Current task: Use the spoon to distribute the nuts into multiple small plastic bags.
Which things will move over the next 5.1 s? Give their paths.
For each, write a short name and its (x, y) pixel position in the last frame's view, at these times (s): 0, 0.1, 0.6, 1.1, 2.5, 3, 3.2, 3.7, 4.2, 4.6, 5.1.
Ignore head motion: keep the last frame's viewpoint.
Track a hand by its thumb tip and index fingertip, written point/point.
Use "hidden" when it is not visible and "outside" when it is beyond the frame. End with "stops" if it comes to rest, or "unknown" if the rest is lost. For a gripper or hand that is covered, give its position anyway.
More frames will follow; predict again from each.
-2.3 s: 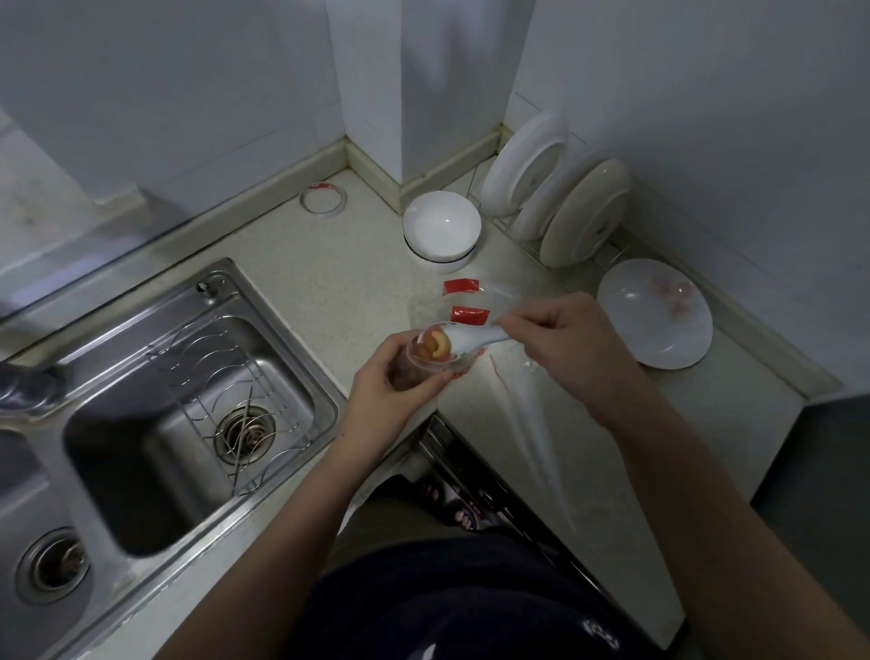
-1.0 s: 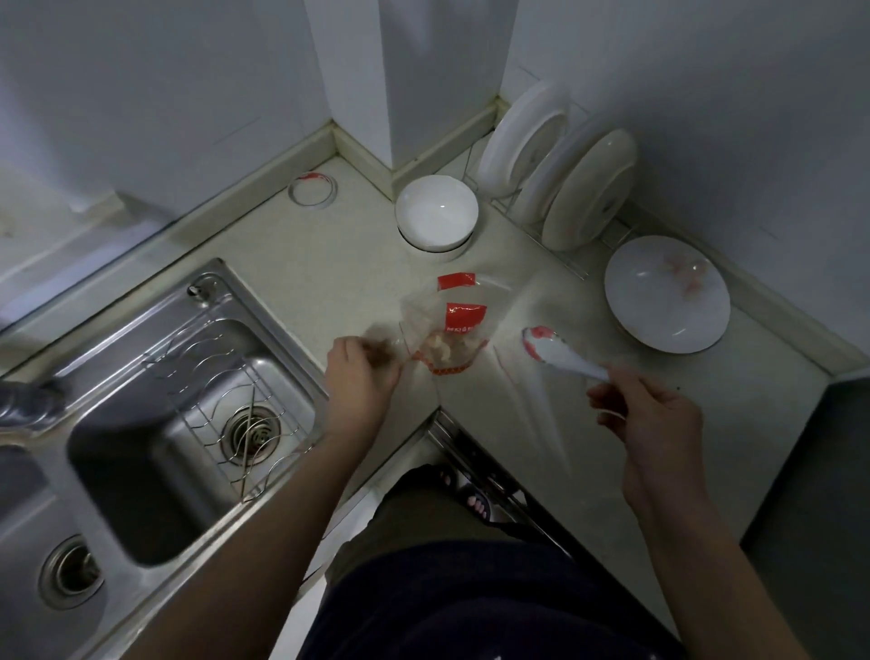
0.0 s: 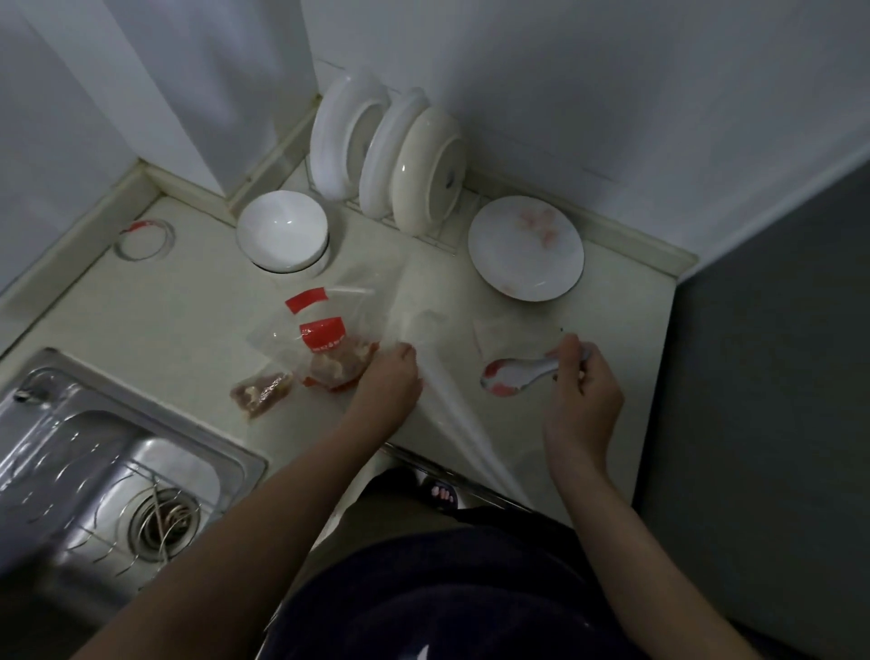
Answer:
white ceramic spoon with red pattern: (522, 373) (519, 373) (496, 379) (471, 385) (444, 385) (430, 383) (436, 387) (479, 440) (457, 435) (440, 426) (388, 319)
small clear zip bag: (423, 331) (422, 320) (430, 365) (427, 379) (416, 376) (408, 377) (411, 382) (408, 402) (382, 394) (365, 390) (315, 396)
left hand: (420, 372)/(411, 347) (419, 357)/(416, 338) (411, 345)/(403, 321) (416, 361)/(426, 379) (406, 383)/(400, 400) (392, 367)/(396, 391) (392, 382)/(384, 404) (428, 430)/(400, 341) (399, 409)/(374, 375) (387, 419)/(339, 358) (331, 412)/(294, 378)
right hand: (575, 338)/(547, 356) (567, 336)/(535, 347) (423, 381)/(431, 358) (431, 372)/(426, 383) (416, 380)/(425, 396) (401, 377)/(418, 392) (416, 384)/(433, 397) (417, 394)/(426, 395) (389, 385)/(404, 394) (373, 388)/(384, 393) (398, 243)/(378, 285)

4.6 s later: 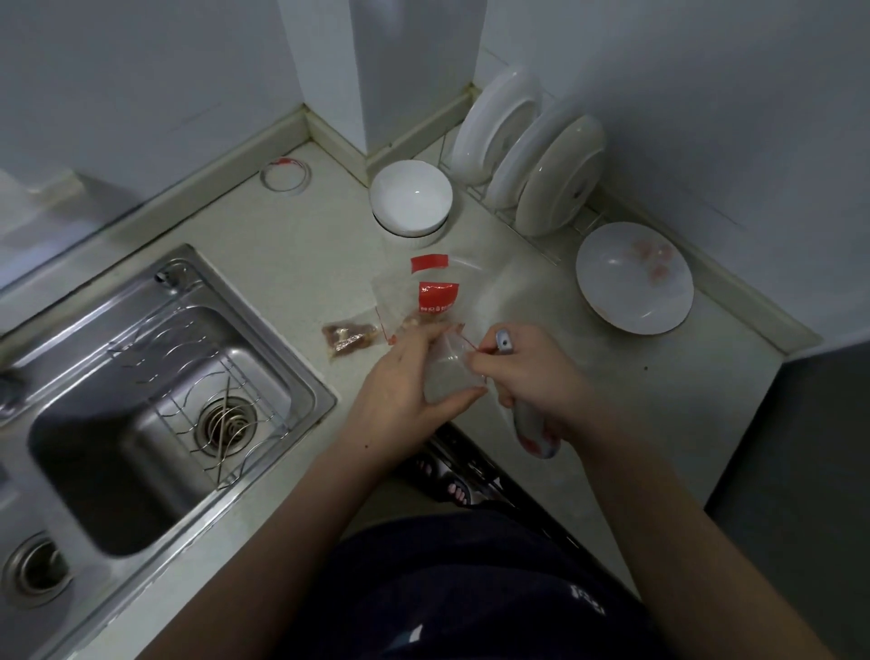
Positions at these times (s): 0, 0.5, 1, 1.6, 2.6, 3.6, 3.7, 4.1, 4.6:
white ceramic spoon with red pattern: (526, 414) (512, 298) (425, 279) hidden (484, 316) (521, 277) (521, 277) (517, 279) (475, 315)
large clear nut bag with red label: (431, 297) (431, 297) (431, 297) (427, 318) (478, 314) (471, 310) (467, 312) (458, 312) (458, 312)
small clear zip bag: (453, 362) (404, 351) (380, 351) (376, 360) (384, 369) (403, 347) (409, 345) stops
left hand: (482, 390)/(454, 321) (433, 366)/(405, 327) (410, 363)/(381, 330) (403, 375)/(370, 334) (409, 383)/(381, 342) (430, 359)/(403, 329) (436, 357)/(407, 325) (449, 356)/(412, 315) (449, 362)/(420, 300)
right hand: (471, 360)/(482, 367) (543, 231)/(516, 263) (441, 260)/(433, 261) (433, 295)/(440, 294) (507, 302)/(513, 307) (553, 259)/(554, 275) (554, 261)/(557, 275) (552, 269)/(553, 285) (504, 281)/(505, 324)

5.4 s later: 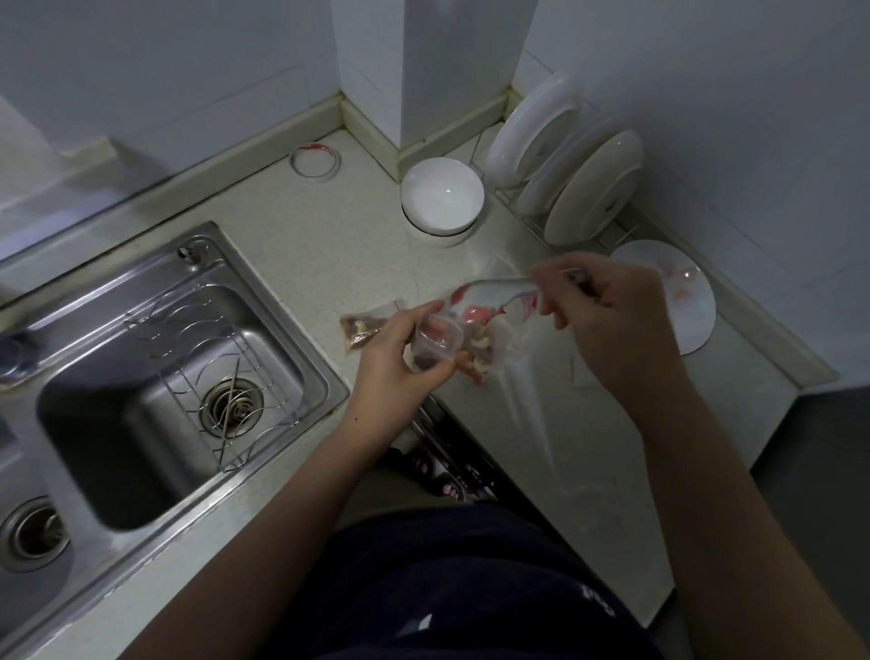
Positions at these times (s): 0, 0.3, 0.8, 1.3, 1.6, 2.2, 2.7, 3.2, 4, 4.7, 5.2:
white ceramic spoon with red pattern: (496, 291) (529, 280) (506, 307) (489, 327) (503, 330) (543, 317) (534, 301) (528, 303) (481, 323) (529, 294) (506, 328)
large clear nut bag with red label: (489, 328) (489, 328) (484, 327) (497, 325) (507, 319) (524, 324) (505, 325) (503, 333) stops
left hand: (463, 356)/(444, 304) (450, 357)/(430, 301) (447, 358)/(424, 305) (444, 361)/(422, 312) (443, 362)/(422, 313) (448, 366)/(428, 316) (447, 366)/(428, 318) (450, 364)/(428, 315) (472, 365)/(453, 309) (452, 368)/(435, 316) (448, 368)/(429, 319)
right hand: (537, 266)/(528, 283) (550, 261)/(541, 267) (503, 311)/(501, 316) (508, 323)/(521, 332) (521, 321)/(527, 329) (573, 295)/(564, 306) (569, 278)/(565, 295) (566, 285)/(561, 298) (511, 305)/(504, 329) (550, 278)/(553, 279) (509, 318)/(529, 325)

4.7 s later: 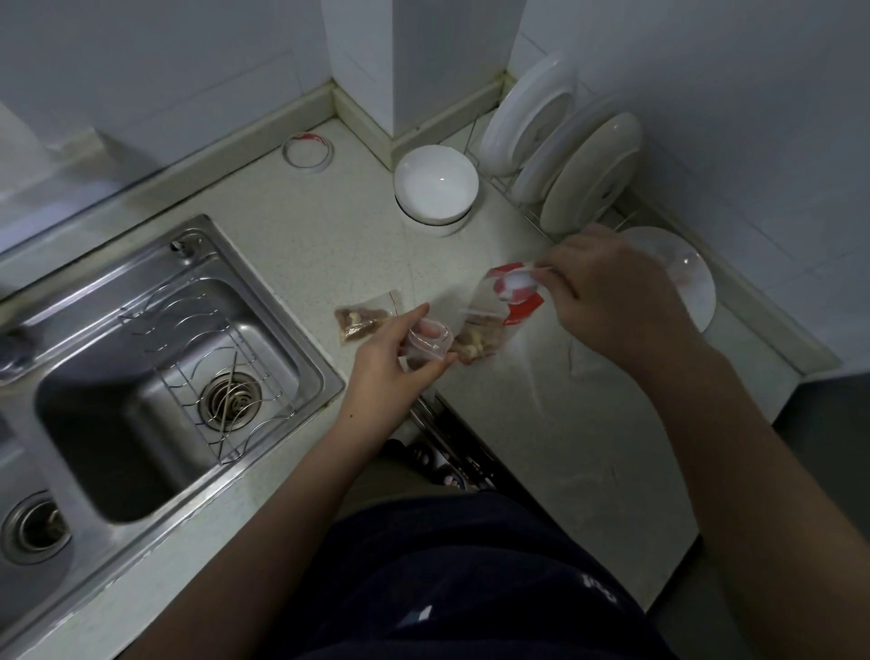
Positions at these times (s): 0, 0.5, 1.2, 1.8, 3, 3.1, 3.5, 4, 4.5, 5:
white ceramic spoon with red pattern: (521, 282) (499, 317) (506, 336) (528, 318) (523, 302) (511, 311) (471, 326) (566, 282) (511, 310) (496, 337)
large clear nut bag with red label: (495, 316) (489, 325) (502, 326) (513, 321) (504, 340) (504, 340) (504, 340) (504, 340) (504, 340) (494, 330)
small clear zip bag: (428, 342) (423, 344) (414, 344) (423, 346) (445, 344) (448, 347) (444, 350) (435, 349) (430, 340) (428, 343)
left hand: (445, 357)/(427, 306) (441, 358)/(421, 309) (433, 357)/(412, 307) (443, 359)/(423, 312) (461, 363)/(443, 307) (464, 363)/(446, 306) (464, 365)/(447, 306) (459, 364)/(449, 311) (454, 358)/(434, 304) (453, 362)/(436, 316)
right hand: (541, 264)/(545, 265) (503, 307)/(523, 313) (520, 308)/(522, 311) (554, 291)/(552, 297) (570, 277)/(558, 295) (552, 283)/(538, 312) (497, 316)/(478, 308) (602, 256)/(595, 269) (528, 300)/(524, 305) (513, 326)/(528, 332)

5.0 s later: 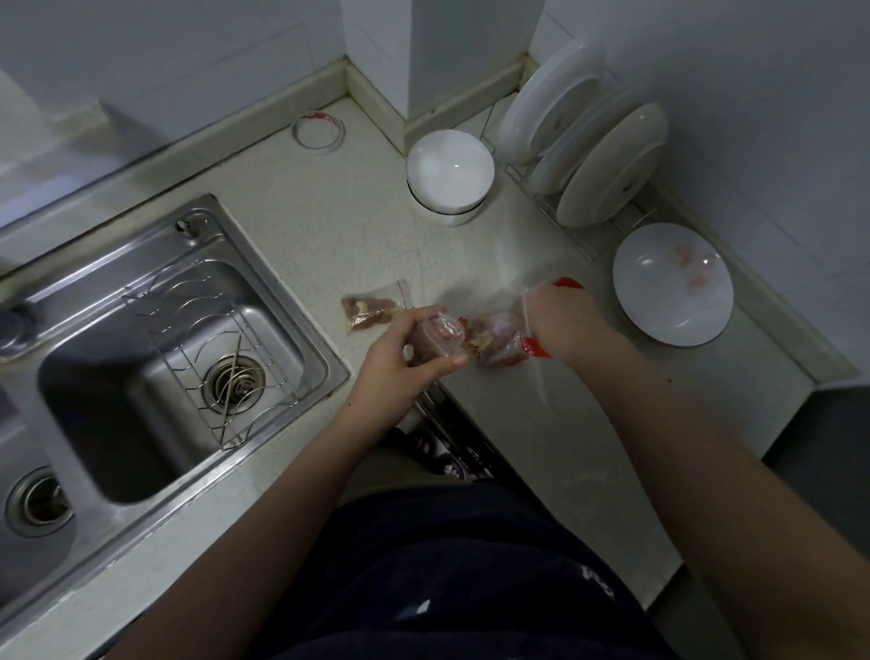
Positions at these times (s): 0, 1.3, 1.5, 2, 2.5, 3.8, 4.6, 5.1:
white ceramic spoon with red pattern: (506, 333) (582, 318) (586, 308) (583, 311) (560, 322) (614, 329) (683, 395) (739, 504)
large clear nut bag with red label: (508, 331) (535, 330) (526, 326) (521, 325) (521, 317) stops
small clear zip bag: (438, 339) (450, 344) (450, 346) (451, 349) (461, 343) (456, 287) (442, 303) (442, 303)
left hand: (462, 360)/(447, 311) (475, 364)/(462, 321) (473, 367)/(460, 323) (475, 373)/(462, 325) (484, 370)/(474, 320) (458, 293)/(457, 274) (485, 410)/(484, 410) (583, 507)/(588, 499)
right hand: (524, 323)/(539, 330) (611, 310)/(617, 321) (619, 297)/(622, 307) (621, 303)/(621, 314) (602, 314)/(597, 332) (661, 358)/(642, 348) (719, 425)/(699, 433) (761, 539)/(738, 545)

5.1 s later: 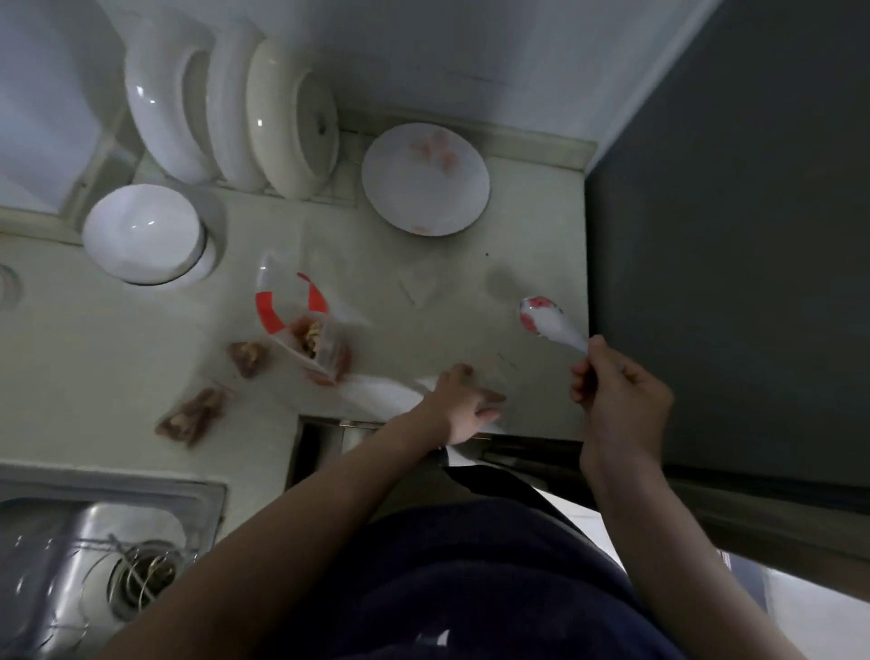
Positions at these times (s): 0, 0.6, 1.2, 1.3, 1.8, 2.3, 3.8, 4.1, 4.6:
white ceramic spoon with red pattern: (559, 328) (590, 364) (504, 355) (501, 355) (484, 377) (494, 365) (507, 404) (503, 372) (364, 283)
small clear zip bag: (495, 374) (493, 368) (448, 351) (442, 353) (440, 357) (431, 348) (445, 371) (423, 370) (335, 413)
left hand: (495, 408)/(499, 395) (478, 377)/(478, 376) (429, 379)/(430, 365) (426, 381)/(427, 362) (438, 352)/(441, 370) (431, 359)/(441, 383) (472, 390)/(450, 326) (458, 380)/(428, 328) (370, 412)/(335, 365)
right hand: (590, 338)/(574, 360) (658, 343)/(614, 358) (466, 350)/(463, 347) (463, 354)/(466, 364) (452, 367)/(434, 357) (450, 361)/(444, 369) (455, 353)/(468, 369) (504, 286)/(485, 316) (399, 222)/(375, 254)

